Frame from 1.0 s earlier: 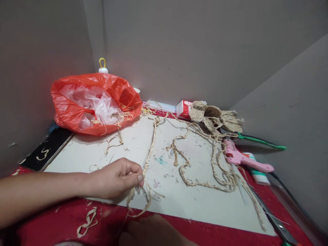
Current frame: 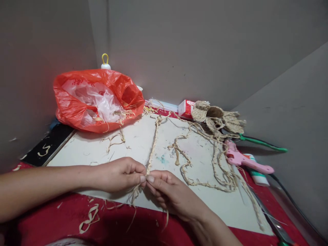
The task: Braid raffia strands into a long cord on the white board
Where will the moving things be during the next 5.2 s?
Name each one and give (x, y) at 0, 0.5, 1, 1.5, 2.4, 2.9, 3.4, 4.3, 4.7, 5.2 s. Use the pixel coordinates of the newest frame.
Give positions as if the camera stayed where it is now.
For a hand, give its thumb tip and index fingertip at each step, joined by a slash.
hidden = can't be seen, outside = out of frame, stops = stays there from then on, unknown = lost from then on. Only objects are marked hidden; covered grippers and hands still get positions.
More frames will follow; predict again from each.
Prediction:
left hand: (151, 179)/(145, 192) (144, 176)/(135, 186) (134, 196)/(138, 193) (142, 165)/(144, 165) (145, 179)/(141, 192) (147, 181)/(140, 189) (154, 176)/(137, 187) (152, 174)/(144, 188) (151, 179)/(144, 192) (151, 180)/(139, 191)
right hand: (146, 175)/(152, 192) (144, 171)/(147, 189) (139, 175)/(144, 194) (144, 174)/(141, 187) (143, 179)/(138, 192) (147, 180)/(148, 195) (147, 191)/(144, 205) (173, 192)/(170, 215) (139, 181)/(140, 191) (146, 176)/(157, 195)

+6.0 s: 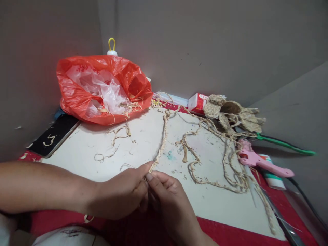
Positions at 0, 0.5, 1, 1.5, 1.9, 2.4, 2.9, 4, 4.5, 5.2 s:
braided raffia cord: (162, 146) (163, 146) (158, 146) (158, 146) (156, 146) (158, 146) (165, 143) (155, 134) (171, 78) (202, 161)
left hand: (153, 180)/(157, 179) (150, 160)/(153, 163) (147, 173)/(148, 188) (153, 182)/(147, 189) (153, 176)/(145, 186) (160, 173)/(151, 185) (160, 176)/(151, 187) (139, 164)/(139, 168) (139, 122)/(132, 132) unknown
right hand: (146, 171)/(146, 197) (150, 171)/(149, 185) (150, 178)/(148, 191) (148, 181)/(144, 192) (152, 180)/(155, 198) (149, 181)/(153, 198) (145, 188)/(143, 200) (172, 109)/(172, 105) (195, 97)/(197, 93) (203, 163)/(208, 181)

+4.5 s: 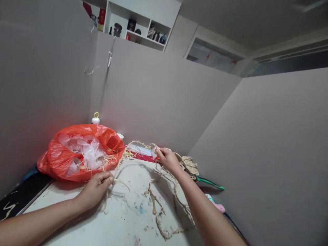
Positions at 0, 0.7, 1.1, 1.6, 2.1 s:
braided raffia cord: (137, 143) (144, 205) (165, 194) (169, 219) (176, 211)
left hand: (116, 177)/(110, 187) (120, 121)/(132, 122) (108, 135)/(108, 135) (167, 221)/(157, 227) (164, 215)/(167, 225)
right hand: (154, 154)/(155, 151) (159, 211)/(168, 231) (205, 215)/(208, 236) (176, 203)/(166, 214) (186, 201)/(185, 216)

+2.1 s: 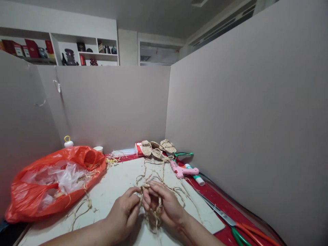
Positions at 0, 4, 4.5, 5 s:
braided raffia cord: (146, 195) (127, 199) (133, 184) (155, 128)
right hand: (148, 182)/(152, 195) (157, 188)/(160, 176) (170, 151)/(162, 144) (162, 112)/(161, 107)

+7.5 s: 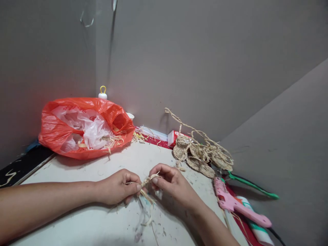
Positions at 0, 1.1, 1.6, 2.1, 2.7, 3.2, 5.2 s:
braided raffia cord: (192, 148) (199, 148) (198, 149) (194, 148) (191, 150) (187, 151) (167, 140)
left hand: (146, 187)/(142, 198) (149, 184)/(147, 201) (144, 191)/(155, 202) (138, 180)/(146, 184) (141, 191)/(144, 197) (139, 188)/(138, 194) (154, 152)/(154, 155)
right hand: (150, 178)/(151, 177) (157, 175)/(154, 168) (154, 184)/(160, 190) (157, 173)/(151, 166) (152, 177)/(154, 183) (159, 176)/(169, 180) (148, 135)/(150, 133)

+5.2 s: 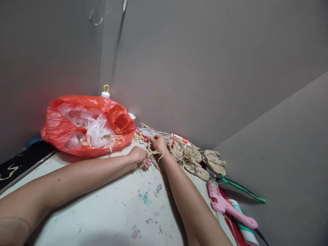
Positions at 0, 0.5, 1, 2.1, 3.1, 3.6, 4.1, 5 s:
braided raffia cord: (167, 142) (168, 144) (163, 147) stops
left hand: (154, 153)/(153, 156) (154, 157)/(152, 160) (149, 161)/(149, 163) (152, 156)/(148, 160) (150, 159)/(150, 161) (150, 158)/(152, 162) (149, 157)/(147, 162) (159, 161)/(154, 164)
right hand: (148, 136)/(150, 134) (149, 141)/(149, 139) (152, 163)/(150, 165) (155, 152)/(148, 147) (146, 156)/(145, 153) (150, 156)/(153, 162) (149, 154)/(149, 161) (153, 156)/(158, 160)

